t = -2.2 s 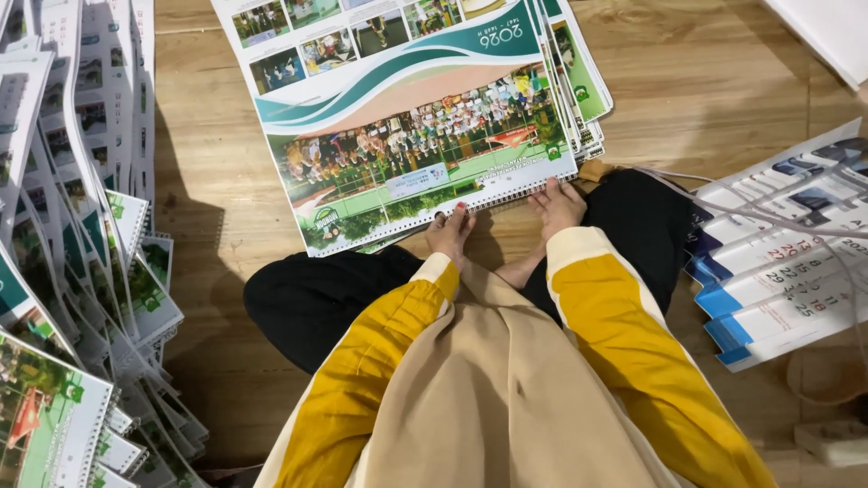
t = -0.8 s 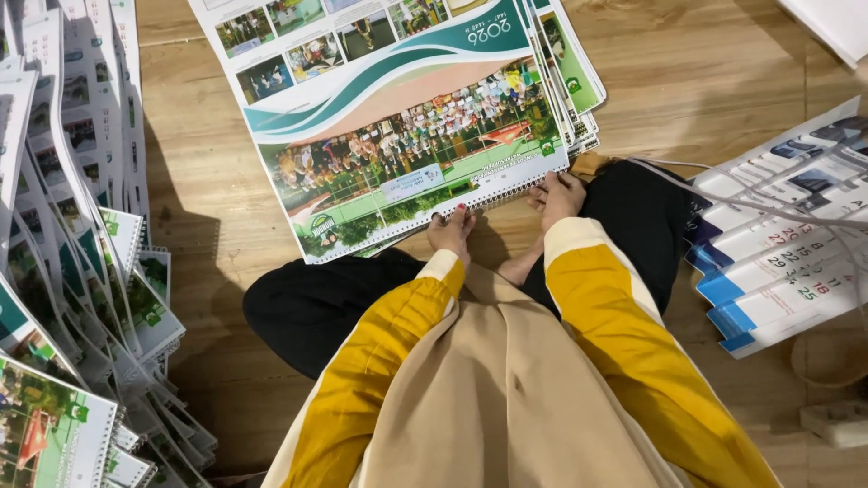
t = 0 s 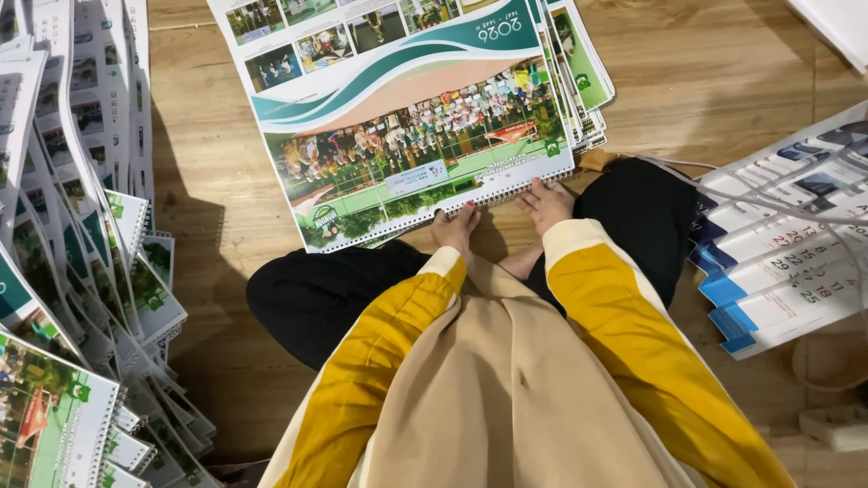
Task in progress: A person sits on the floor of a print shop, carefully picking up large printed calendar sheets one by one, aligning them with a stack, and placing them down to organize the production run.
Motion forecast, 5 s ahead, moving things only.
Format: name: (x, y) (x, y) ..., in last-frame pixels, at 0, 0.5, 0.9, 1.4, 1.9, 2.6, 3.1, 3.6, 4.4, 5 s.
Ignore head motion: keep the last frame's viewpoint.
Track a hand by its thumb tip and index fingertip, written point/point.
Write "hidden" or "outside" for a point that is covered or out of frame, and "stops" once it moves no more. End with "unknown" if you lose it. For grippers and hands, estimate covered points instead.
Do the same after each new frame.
2026 wall calendar sheets with green photo cover: (395, 92) (395, 94) (395, 93) (401, 89) (412, 76) (425, 6) (425, 33) (402, 82) stops
white wire binding coil: (518, 190) (516, 190) (516, 191) (524, 191) (531, 173) outside (515, 45) (514, 187) stops
left hand: (469, 202)/(456, 211) (468, 199)/(455, 212) (465, 202)/(456, 214) (465, 197)/(442, 215) (448, 183)/(453, 194) (346, 93)/(358, 94) (381, 117)/(393, 129) (445, 200)/(446, 207) (456, 202)/(447, 210) (458, 201)/(444, 208)
right hand: (536, 176)/(543, 183) (529, 178)/(538, 186) (531, 177)/(536, 183) (549, 174)/(555, 185) (563, 149)/(566, 163) outside outside (542, 167)/(539, 180) (541, 171)/(540, 182) (534, 175)/(533, 183)

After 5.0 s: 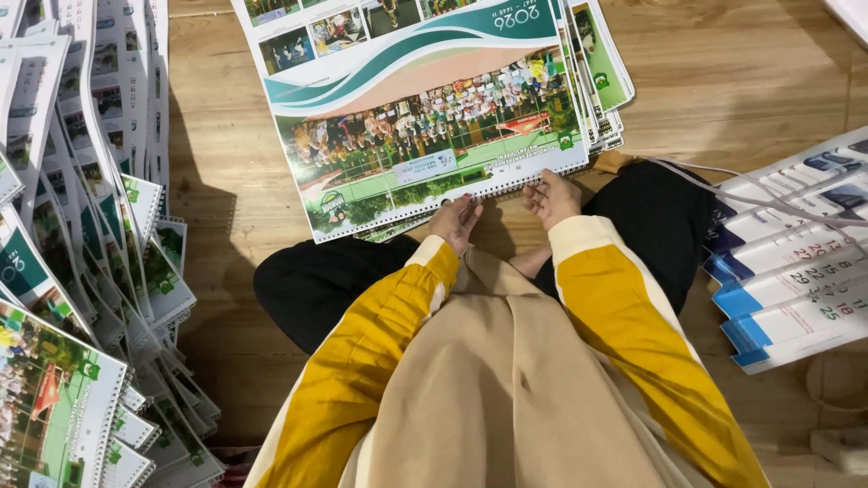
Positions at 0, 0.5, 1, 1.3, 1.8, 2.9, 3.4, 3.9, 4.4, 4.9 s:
2026 wall calendar sheets with green photo cover: (411, 81) (411, 84) (411, 80) (411, 82) (409, 79) (403, 74) (405, 74) (424, 55) (394, 10) (414, 72)
white wire binding coil: (526, 183) (521, 182) (525, 180) (526, 180) (524, 180) (523, 182) (523, 186) (525, 104) outside (528, 180)
left hand: (466, 195)/(453, 203) (443, 204)/(447, 206) (452, 198)/(455, 203) (454, 196)/(455, 202) (457, 191)/(461, 199) (462, 193)/(454, 201) (458, 191)/(450, 203) (407, 159)/(411, 168) (362, 101)/(349, 112) (449, 200)/(459, 203)
right hand: (544, 170)/(543, 178) (536, 174)/(537, 181) (532, 171)/(531, 177) (530, 172)/(531, 177) (525, 171)/(527, 178) (528, 174)/(534, 177) (537, 168)/(545, 174) (585, 71)/(574, 75) outside (575, 153)/(569, 164)

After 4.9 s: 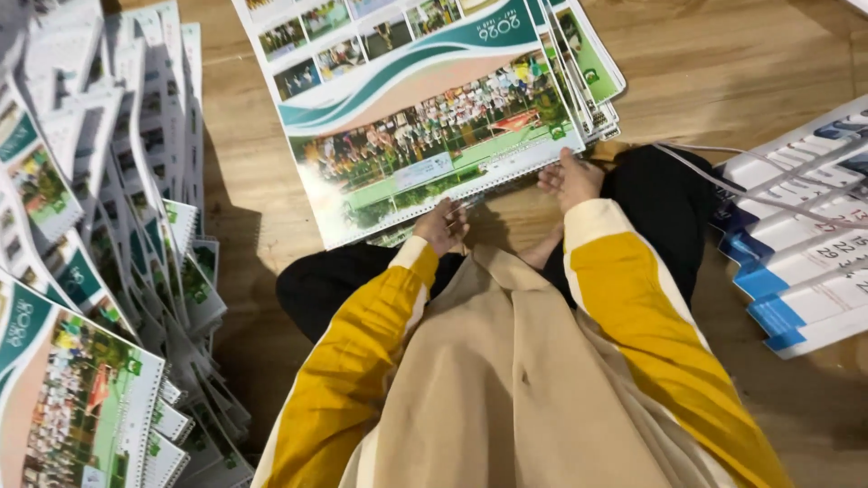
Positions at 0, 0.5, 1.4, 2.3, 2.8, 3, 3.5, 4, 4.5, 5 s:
white wire binding coil: (522, 176) (519, 183) (515, 184) (514, 190) (495, 204) (495, 202) (502, 193) (508, 184) (513, 180) (519, 180)
left hand: (450, 202)/(460, 204) (465, 203)/(457, 207) (465, 198)/(459, 208) (480, 204)/(465, 210) (458, 211)/(450, 210) (458, 207)/(451, 209) (447, 201)/(449, 210) (444, 208)/(445, 211) (445, 205)/(451, 209) (450, 200)/(456, 207)
right hand: (564, 145)/(560, 158) (549, 165)/(553, 171) (530, 168)/(544, 178) (514, 182)/(519, 190) (511, 190)/(521, 191) (512, 187)/(521, 190) (523, 174)/(532, 183) (550, 166)/(561, 168) (538, 168)/(544, 170) (535, 168)/(585, 155)

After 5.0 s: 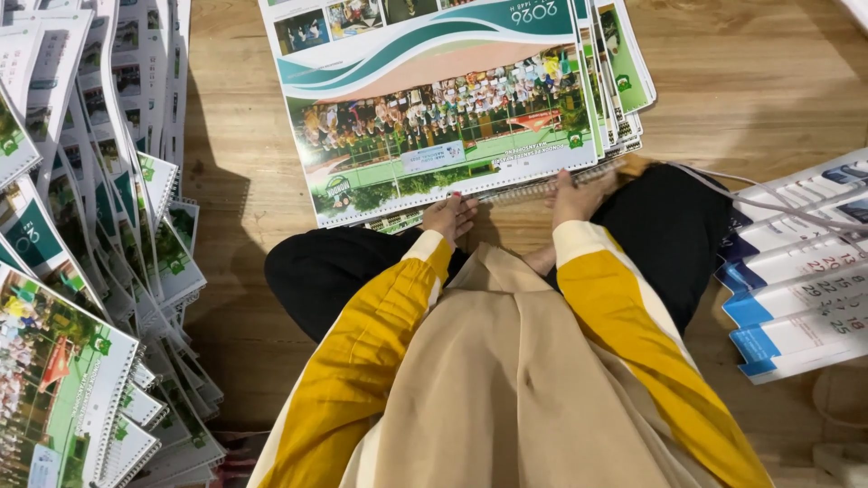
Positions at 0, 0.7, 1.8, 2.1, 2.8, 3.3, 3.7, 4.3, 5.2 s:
2026 wall calendar sheets with green photo cover: (429, 70) (425, 67) (422, 62) (421, 63) (416, 48) (399, 62) (394, 45) outside outside
white wire binding coil: (540, 187) (557, 191) (561, 199) (557, 221) stops
left hand: (457, 192)/(461, 199) (461, 190)/(462, 199) (462, 182)/(468, 190) (444, 190)/(449, 194) (297, 203)/(284, 194) (286, 190)/(271, 177) (299, 147)/(287, 135) (240, 71)/(231, 56) (135, 0)/outside
right hand: (552, 172)/(606, 164) (580, 164)/(615, 150) (569, 179)/(616, 172) (584, 137)/(583, 145) (589, 133)/(606, 110) (552, 133)/(563, 135) (542, 98)/(556, 96) (623, 7)/(623, 0) outside

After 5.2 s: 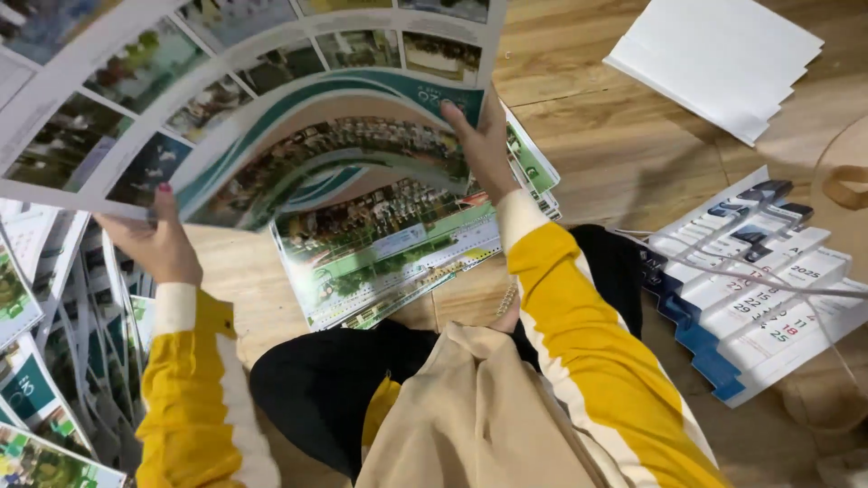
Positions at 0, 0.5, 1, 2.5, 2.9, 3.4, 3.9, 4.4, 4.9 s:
2026 wall calendar sheets with green photo cover: (285, 88) (284, 98) (289, 110) (388, 191) (401, 203) (393, 201) stops
left hand: (154, 183)/(94, 172) (142, 189)/(75, 202) (208, 219)/(145, 234) (352, 304)/(298, 275) (362, 333)/(312, 299) (355, 331)/(303, 303) (357, 332)/(305, 304) (446, 286)/(444, 270) (441, 273)/(441, 275)
right hand: (448, 99)/(461, 70) (455, 107)/(470, 79) (461, 152)/(475, 122) (531, 215)/(541, 202) (533, 244)/(543, 209) (528, 245)/(536, 209) stops

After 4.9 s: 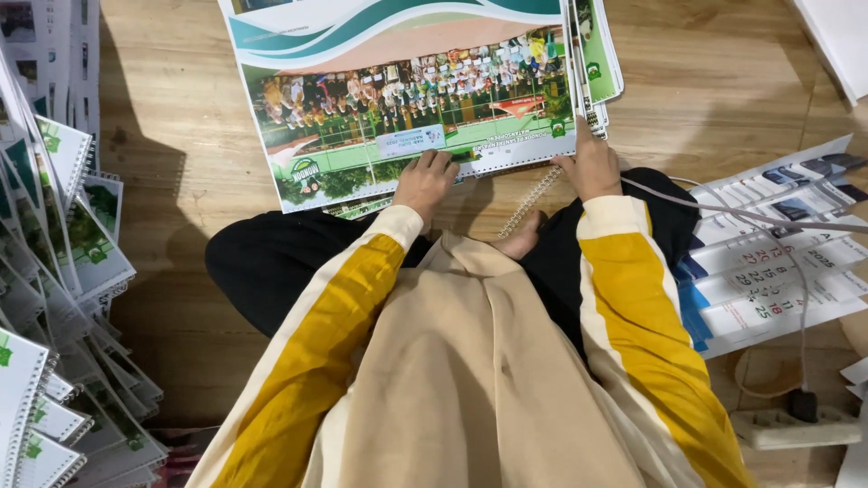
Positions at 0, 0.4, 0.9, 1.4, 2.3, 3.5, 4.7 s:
white wire binding coil: (532, 201) (532, 201) (534, 188) (537, 177) (624, 126) (486, 174) (515, 175)
left hand: (449, 168)/(449, 170) (447, 173)/(450, 168) (462, 206)/(459, 202) (492, 230)/(490, 231) (499, 217)/(498, 214) (501, 185)/(484, 162) (462, 176)/(465, 184)
right hand: (554, 162)/(580, 119) (583, 157)/(589, 150) (526, 191)/(519, 184) (554, 177)/(546, 174) (626, 132)/(619, 120) (505, 182)/(502, 153) (543, 163)/(541, 168)

